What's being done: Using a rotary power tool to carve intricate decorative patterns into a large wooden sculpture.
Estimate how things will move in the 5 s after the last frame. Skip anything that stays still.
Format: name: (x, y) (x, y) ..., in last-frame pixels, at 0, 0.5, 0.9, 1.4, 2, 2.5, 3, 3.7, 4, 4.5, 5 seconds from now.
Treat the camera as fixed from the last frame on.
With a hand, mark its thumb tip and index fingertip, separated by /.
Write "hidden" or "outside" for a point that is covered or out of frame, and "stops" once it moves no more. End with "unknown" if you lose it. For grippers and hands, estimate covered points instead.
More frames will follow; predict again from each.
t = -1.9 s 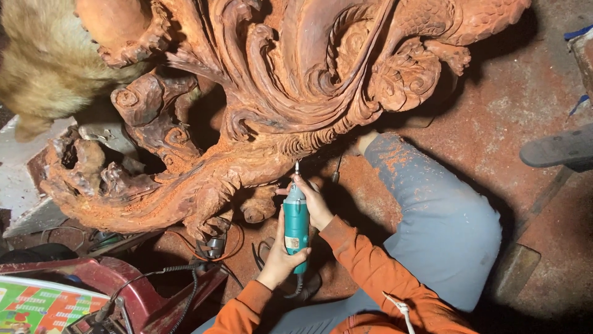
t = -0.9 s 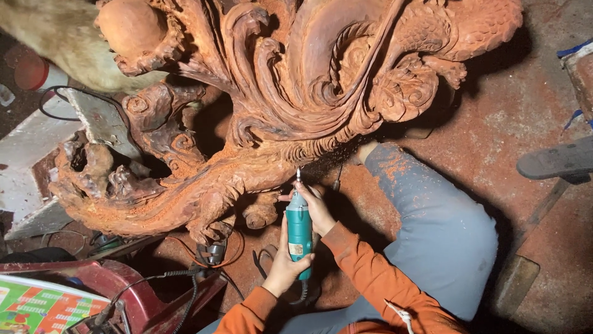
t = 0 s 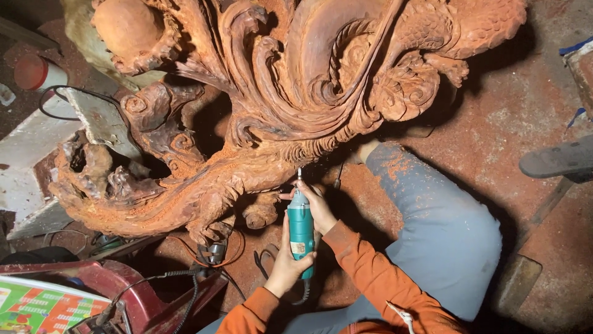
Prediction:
teal rotary carving tool: (300, 230) (301, 231) (299, 229) (301, 232) (314, 229) (314, 228) (312, 229) (312, 230) (311, 230) (293, 233) (289, 214)
left hand: (312, 257)/(284, 213) (312, 260)/(286, 214) (309, 258)/(285, 213) (314, 260)/(288, 217) (334, 249)/(296, 216) (335, 248)/(297, 216) (333, 248)/(295, 217) (332, 249)/(296, 217) (330, 250)/(294, 218) (313, 257)/(277, 217) (305, 236)/(285, 189)
right hand: (301, 183)/(293, 185) (302, 184)/(290, 185) (302, 183)/(293, 187) (303, 185)/(295, 198) (302, 181)/(296, 197) (302, 181)/(296, 197) (301, 182)/(296, 198) (300, 183)/(294, 199) (300, 183)/(294, 200) (296, 183)/(284, 199) (298, 169)/(279, 175)

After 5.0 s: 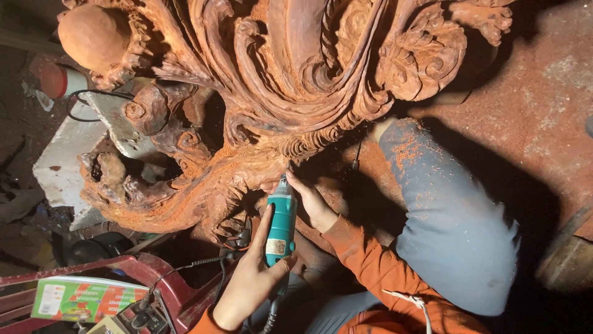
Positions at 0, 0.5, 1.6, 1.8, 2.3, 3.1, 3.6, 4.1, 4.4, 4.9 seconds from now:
teal rotary carving tool: (280, 230) (281, 225) (288, 230) (289, 229) stops
left hand: (292, 262)/(270, 207) (290, 257)/(274, 201) (305, 256)/(274, 204) stops

